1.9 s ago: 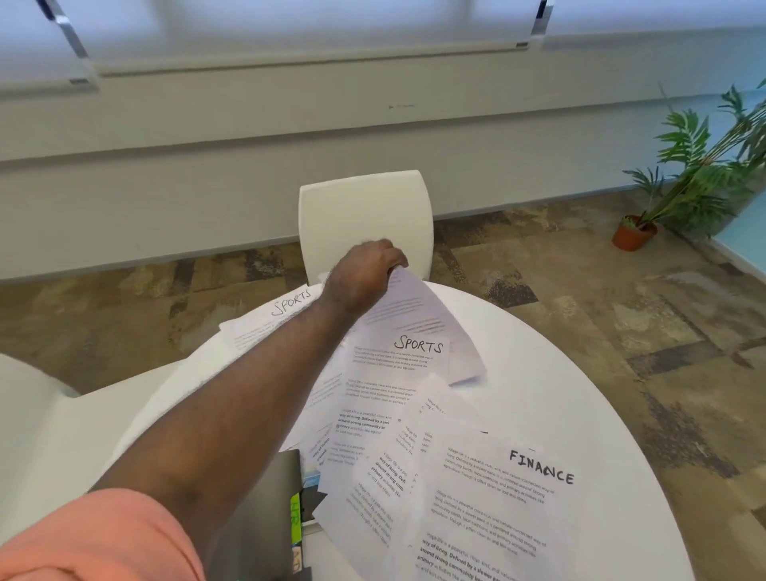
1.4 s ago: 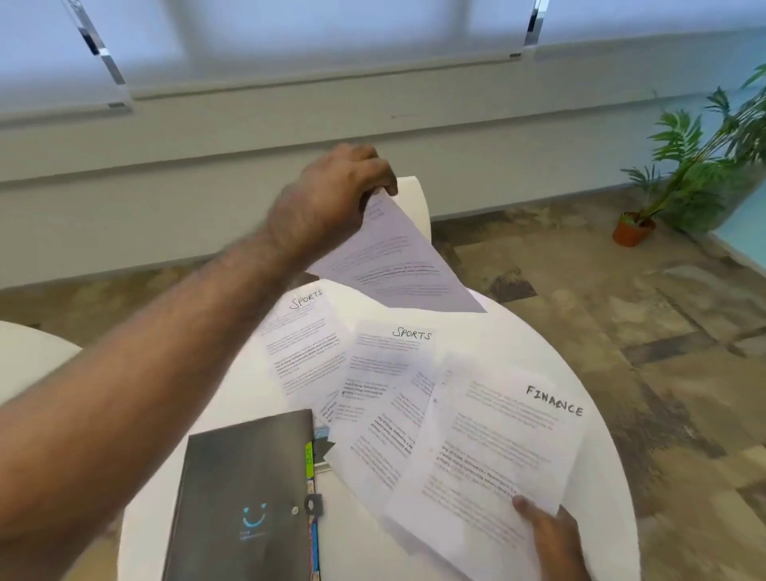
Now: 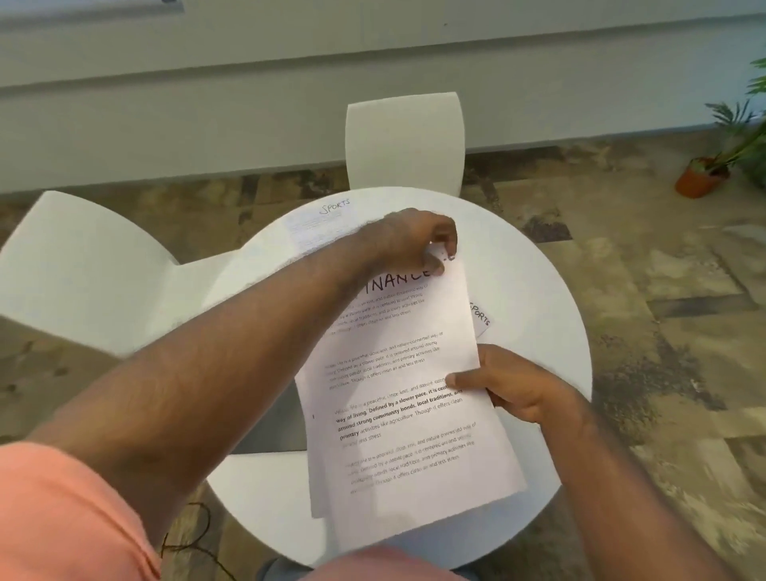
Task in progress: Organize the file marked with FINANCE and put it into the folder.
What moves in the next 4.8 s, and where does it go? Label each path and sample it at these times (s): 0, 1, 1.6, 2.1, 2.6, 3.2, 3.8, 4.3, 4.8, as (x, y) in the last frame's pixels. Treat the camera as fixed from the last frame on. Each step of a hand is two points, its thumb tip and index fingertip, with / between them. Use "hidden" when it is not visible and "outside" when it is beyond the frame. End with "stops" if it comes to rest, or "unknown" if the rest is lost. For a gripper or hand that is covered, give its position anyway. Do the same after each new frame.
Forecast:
stack of FINANCE papers: (397, 401) (402, 358) (396, 320) (402, 331) (441, 361) (430, 379) (413, 372) (413, 368) (408, 368)
black folder with smiley logo: (273, 429) (273, 429) (273, 429) (273, 429) (273, 429) (273, 429) (236, 350) stops
left hand: (441, 265)/(449, 243) (375, 350)/(368, 333) (365, 320)/(358, 307) (371, 334)/(365, 316) (317, 383)/(294, 360) (310, 385)/(305, 354) (296, 364)/(259, 343) (261, 358)/(262, 345) (275, 372)/(251, 338)
right hand: (446, 380)/(432, 367) (435, 356)/(435, 336) (433, 329)/(436, 309) (442, 342)/(439, 334) (476, 349)/(474, 342) (455, 360)/(461, 359) (446, 356)/(444, 350) (445, 352)/(444, 344) (440, 350)/(437, 342)

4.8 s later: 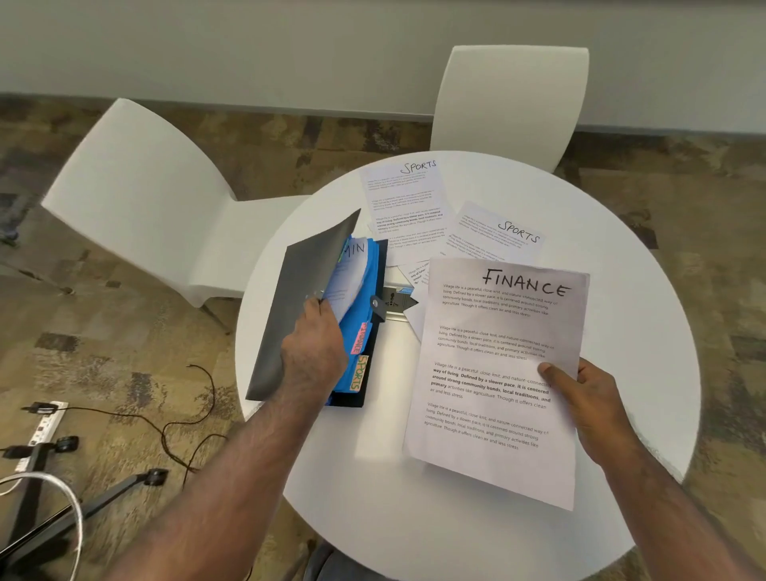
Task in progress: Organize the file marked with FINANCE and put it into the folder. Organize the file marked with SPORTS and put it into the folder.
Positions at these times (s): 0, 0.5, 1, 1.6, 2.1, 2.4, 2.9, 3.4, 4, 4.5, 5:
stack of FINANCE papers: (497, 375) (423, 346) (386, 322) (368, 321) (369, 299) hidden hidden hidden hidden hidden hidden
SPORTS papers: (455, 237) (455, 237) (455, 237) (455, 237) (455, 237) (455, 237) (474, 269) (478, 259) (509, 275) (502, 285) (501, 278)
black folder with smiley logo: (314, 314) (312, 318) (313, 320) (303, 312) (318, 315) (328, 322) (320, 327) stops
left hand: (342, 345)/(322, 302) (330, 347)/(333, 300) (330, 339)/(343, 305) (316, 331)/(329, 294) (345, 331)/(342, 292) (358, 339)/(351, 302) (375, 343)/(384, 330) (438, 276)/(425, 246) (473, 311)/(471, 293) (441, 293)/(422, 287) (454, 298)/(456, 288)
right hand: (542, 364)/(540, 354) (464, 330)/(457, 319) (411, 319)/(412, 305) (402, 325)/(391, 323) (369, 327)/(374, 298) (353, 313)/(362, 310) (489, 343)/(546, 338) (488, 355)/(551, 344) (537, 342)/(590, 341) (521, 345)/(562, 332) (517, 339)/(549, 325)

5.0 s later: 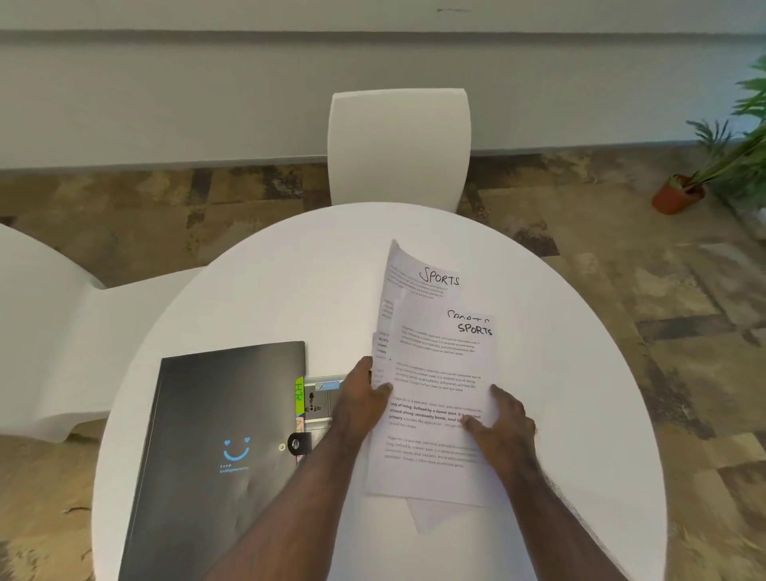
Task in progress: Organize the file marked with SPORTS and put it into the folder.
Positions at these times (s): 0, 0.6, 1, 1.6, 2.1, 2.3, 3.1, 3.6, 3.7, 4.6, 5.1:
SPORTS papers: (436, 389) (464, 386) (458, 432) (461, 481) (477, 504) (472, 523) (499, 403) (503, 439) (497, 437) (497, 519) (505, 521)
left hand: (386, 386)/(386, 372) (386, 386)/(394, 368) (390, 386)/(405, 388) (389, 450)/(384, 459) (381, 517)/(393, 527) (395, 541)/(408, 566) (432, 412)/(426, 379) (440, 429)/(433, 396) (440, 433)/(432, 396) (299, 481)/(261, 452) (307, 520)/(263, 464)
right hand: (466, 418)/(495, 389) (496, 409)/(495, 379) (498, 405)/(500, 386) (514, 457)/(519, 466) (527, 465)/(529, 456) (506, 489)/(504, 469) (525, 415)/(546, 382) (527, 449)/(535, 411) (519, 445)/(530, 416) (533, 486)/(523, 465) (541, 488)/(535, 469)

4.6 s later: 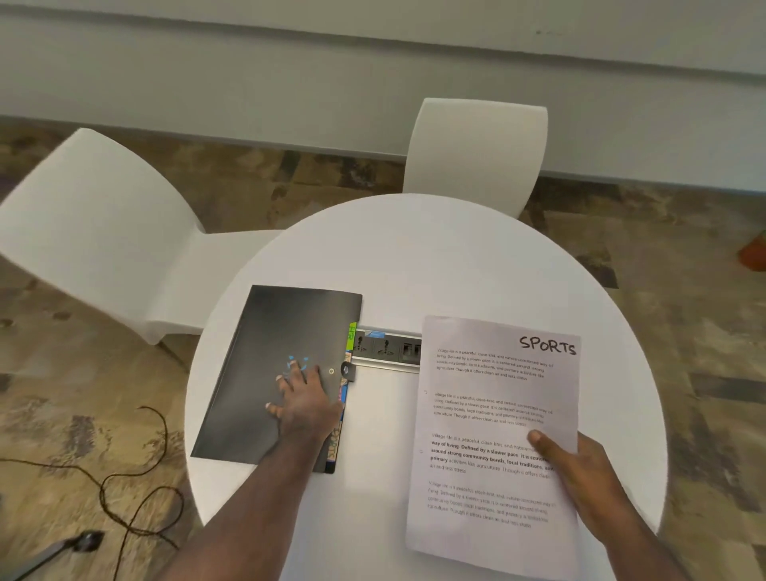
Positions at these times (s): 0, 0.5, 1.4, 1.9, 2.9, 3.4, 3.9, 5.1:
SPORTS papers: (497, 441) (504, 440) (477, 445) (475, 439) (481, 434) (478, 436) stops
black folder with smiley logo: (285, 374) (285, 374) (280, 372) (270, 363) (277, 353) (276, 358) (277, 365) (277, 368)
left hand: (339, 400)/(314, 371) (340, 430)/(314, 380) (309, 420)/(312, 383) (299, 402)/(265, 375) (295, 398)/(270, 370) (287, 417)/(296, 373) (319, 417)/(300, 388) (314, 446)/(311, 396)
right hand: (533, 435)/(529, 422) (540, 437)/(538, 424) (512, 439)/(509, 425) (511, 436)/(508, 421) (517, 432)/(512, 419) (514, 439)/(509, 420) (512, 436)/(505, 415) (510, 436)/(505, 421)

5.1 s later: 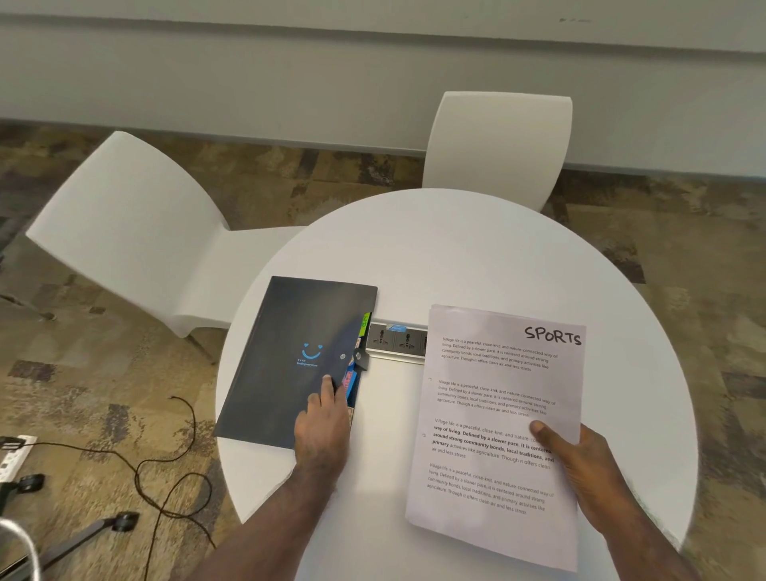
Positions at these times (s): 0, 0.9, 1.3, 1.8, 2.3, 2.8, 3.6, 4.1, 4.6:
SPORTS papers: (498, 429) (386, 356) (391, 345) (356, 328) (331, 323) (349, 355) hidden hidden hidden
black folder with smiley logo: (302, 359) (284, 346) (282, 344) (283, 336) (297, 339) (315, 342) (396, 360) (410, 369) (424, 373)
left hand: (338, 435)/(335, 387) (289, 402)/(305, 365) (291, 402)/(303, 360) (288, 395)/(295, 354) (302, 400)/(310, 357) (328, 392)/(326, 342) (452, 438)/(445, 387) (414, 417)/(398, 370) (428, 429)/(413, 375)
right hand: (534, 428)/(529, 414) (421, 332)/(417, 322) (428, 320)/(423, 313) (391, 292)/(382, 294) (322, 321)/(327, 319) (350, 335)/(357, 339) (475, 358)/(463, 366) (466, 409)/(461, 383) (483, 401)/(469, 370)

